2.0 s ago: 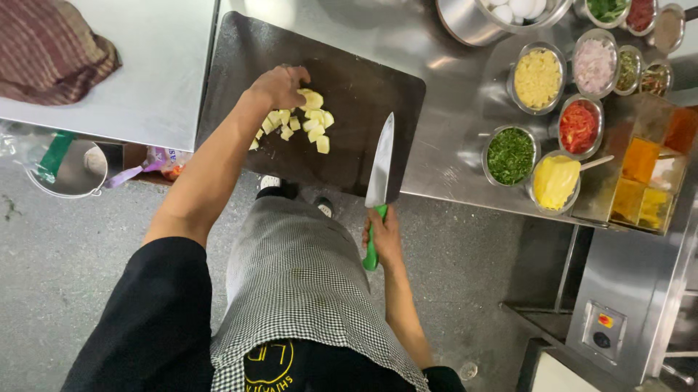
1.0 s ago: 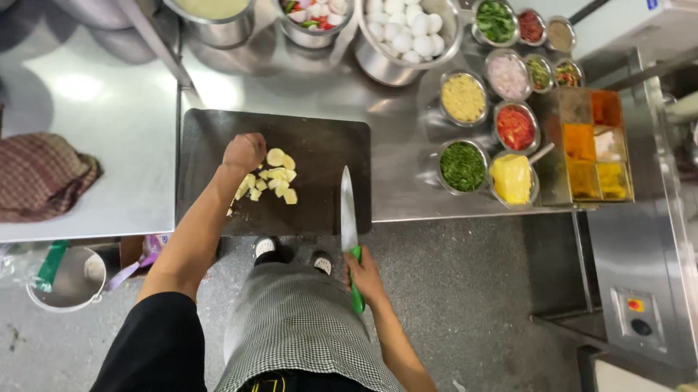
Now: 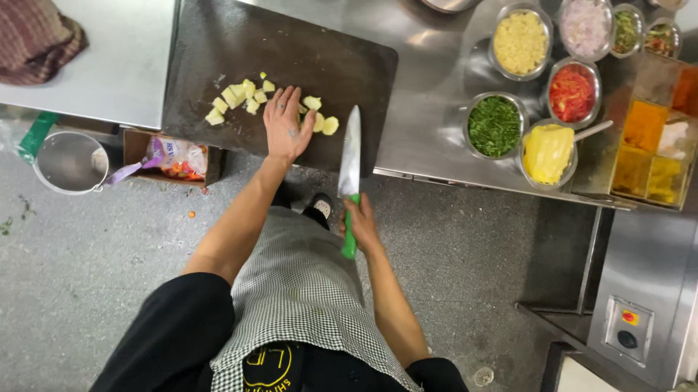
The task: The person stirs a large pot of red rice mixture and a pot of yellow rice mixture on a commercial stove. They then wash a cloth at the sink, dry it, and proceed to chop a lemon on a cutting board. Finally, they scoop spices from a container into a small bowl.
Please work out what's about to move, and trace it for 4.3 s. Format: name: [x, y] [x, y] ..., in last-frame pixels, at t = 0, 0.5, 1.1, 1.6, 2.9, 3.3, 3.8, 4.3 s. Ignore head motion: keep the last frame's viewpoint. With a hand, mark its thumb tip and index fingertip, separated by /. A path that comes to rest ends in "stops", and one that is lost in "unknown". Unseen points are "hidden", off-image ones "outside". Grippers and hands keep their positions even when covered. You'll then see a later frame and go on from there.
green-handled chef's knife: [350, 180] [311, 165] [155, 183] [205, 181] [332, 116] [319, 122] stops
handful of lemon slices: [316, 118] [311, 106] [176, 166] [155, 162] [180, 168] stops
left hand: [313, 112]/[300, 88] [316, 98]/[311, 86] [118, 157]/[124, 141] [95, 155]/[110, 153] [59, 90]/[34, 65] [51, 73]/[54, 74] [238, 206]/[240, 195] [294, 256]/[295, 250]
right hand: [344, 198]/[346, 199] [308, 177]/[308, 175] [206, 217]/[215, 200] [249, 210]/[253, 206] [341, 156]/[356, 139] [341, 183]/[361, 173] [342, 271]/[352, 276] [389, 273]/[392, 277]

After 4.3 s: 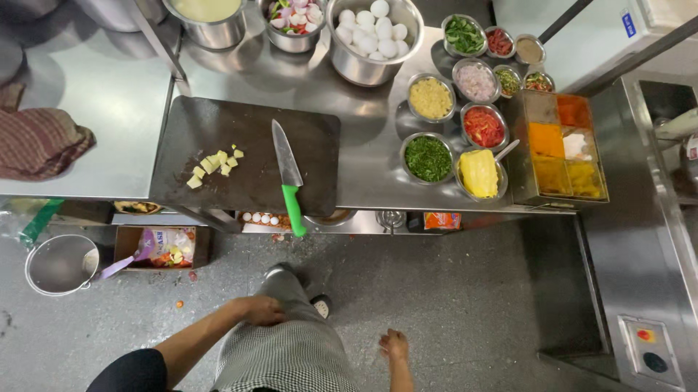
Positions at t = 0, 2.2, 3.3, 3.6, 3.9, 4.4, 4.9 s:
small steel bowl: hidden hidden [387, 208] [437, 231] [454, 260] [454, 201] [475, 188]
small spice spoon: hidden hidden hidden [549, 153] [560, 158] [575, 165] [562, 168]
left hand: [286, 318]/[287, 314] outside [397, 187]/[414, 194] [438, 189]/[448, 212] [419, 213]/[441, 225] [432, 173]/[452, 180] [453, 165]/[470, 164]
right hand: [386, 325]/[391, 330] [421, 281]/[422, 287] [552, 181]/[563, 178] [544, 151]/[550, 144] [540, 145]/[541, 143] [577, 165]/[579, 163] [564, 169]/[562, 166]

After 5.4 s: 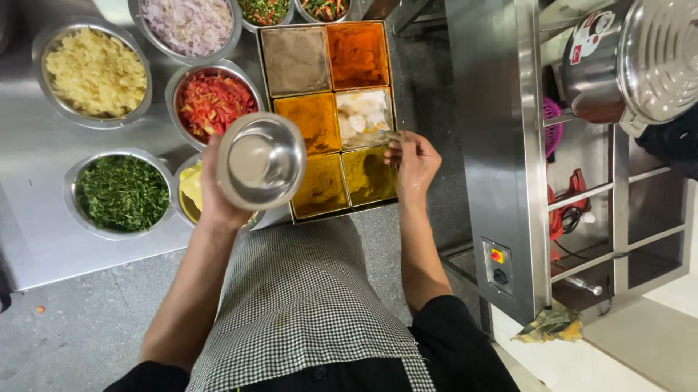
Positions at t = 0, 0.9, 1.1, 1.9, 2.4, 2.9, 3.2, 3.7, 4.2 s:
small steel bowl: [261, 161] [307, 154] [307, 155] [236, 170] [236, 178] [234, 176] [240, 167] [270, 144] [274, 146]
small spice spoon: [386, 136] [338, 153] [339, 154] [380, 118] [357, 64] [354, 69] [371, 65] [312, 134] [319, 136]
left hand: [211, 139]/[254, 129] [266, 134]/[309, 129] [268, 134]/[311, 130] [197, 152]/[229, 142] [192, 165]/[220, 151] [192, 166]/[220, 150] [193, 152]/[227, 138] [230, 126]/[267, 110] [233, 127]/[277, 112]
right hand: [406, 134]/[399, 133] [378, 159]/[373, 153] [381, 160]/[375, 153] [401, 127]/[399, 120] [371, 60]/[368, 59] [373, 62]/[368, 63] [398, 61]/[392, 61] [348, 133]/[342, 125] [353, 140]/[347, 131]

